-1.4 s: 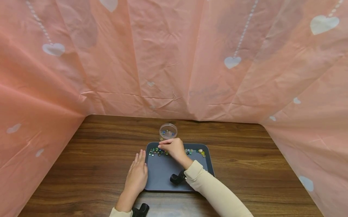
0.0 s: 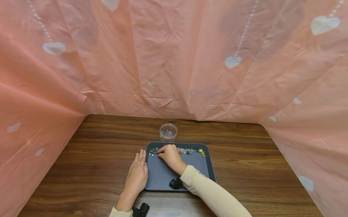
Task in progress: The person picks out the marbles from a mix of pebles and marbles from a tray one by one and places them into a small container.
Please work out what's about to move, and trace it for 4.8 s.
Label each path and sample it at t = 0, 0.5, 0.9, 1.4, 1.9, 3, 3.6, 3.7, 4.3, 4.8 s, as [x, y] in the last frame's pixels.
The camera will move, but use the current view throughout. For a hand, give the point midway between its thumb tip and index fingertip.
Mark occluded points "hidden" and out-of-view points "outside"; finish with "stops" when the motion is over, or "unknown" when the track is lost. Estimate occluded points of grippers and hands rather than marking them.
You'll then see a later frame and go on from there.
green glass marble: [158, 155] [158, 153] [162, 142] [169, 131] [168, 131] hidden hidden hidden hidden hidden
right hand: [160, 154] [161, 151] [167, 140] [174, 129] [171, 129] [165, 138] [157, 150] [156, 152] [154, 154] [156, 149]

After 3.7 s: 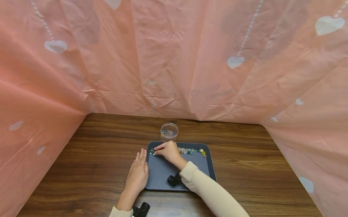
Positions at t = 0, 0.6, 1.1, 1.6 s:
green glass marble: [154, 154] [153, 155] [154, 152] [162, 140]
right hand: [157, 151] [155, 153] [157, 149] [168, 137]

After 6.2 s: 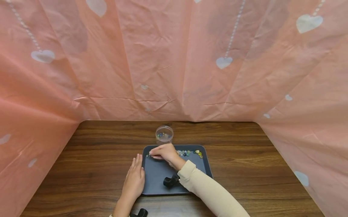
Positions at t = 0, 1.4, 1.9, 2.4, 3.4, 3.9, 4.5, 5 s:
green glass marble: [150, 156] [165, 134] hidden hidden hidden hidden hidden hidden
green glass marble: [163, 156] [163, 156] [163, 156] [163, 156] [163, 156] [162, 156] [163, 144] [166, 134]
right hand: [153, 152] [169, 133] [169, 132] [170, 141] [165, 155] [164, 155] [167, 141] [170, 132]

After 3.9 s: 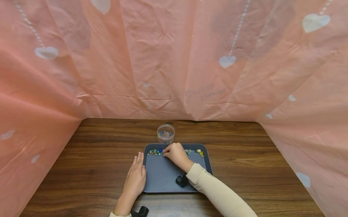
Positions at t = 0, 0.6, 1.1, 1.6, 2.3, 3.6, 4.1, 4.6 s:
green glass marble: [164, 154] [165, 142] [167, 133] [165, 132] hidden hidden hidden hidden
right hand: [166, 154] [169, 140] [172, 131] [168, 132] [168, 132] [162, 151] stops

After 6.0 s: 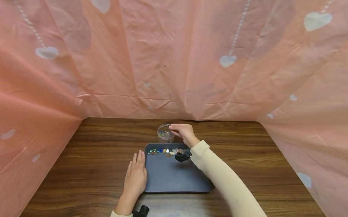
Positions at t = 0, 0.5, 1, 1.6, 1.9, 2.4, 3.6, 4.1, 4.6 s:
green glass marble: [156, 153] [156, 153] [156, 153] [156, 153] [156, 153] [154, 153] [161, 143] [166, 132] [166, 131]
right hand: [173, 126] [171, 128] [170, 129] [161, 148] [159, 150] [157, 153] [166, 140] [170, 130] [169, 131]

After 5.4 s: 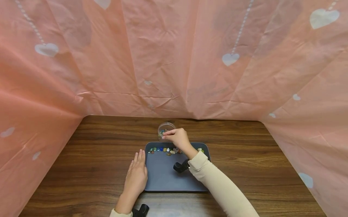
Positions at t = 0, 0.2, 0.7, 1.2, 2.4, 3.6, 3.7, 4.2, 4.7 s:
amber glass marble: [152, 153] [152, 153] [152, 153] [153, 154] [164, 140] [167, 129] [167, 129] hidden hidden
right hand: [166, 136] [163, 140] [157, 150] [154, 152] [168, 137] [170, 129] [170, 129] [165, 133] [158, 146]

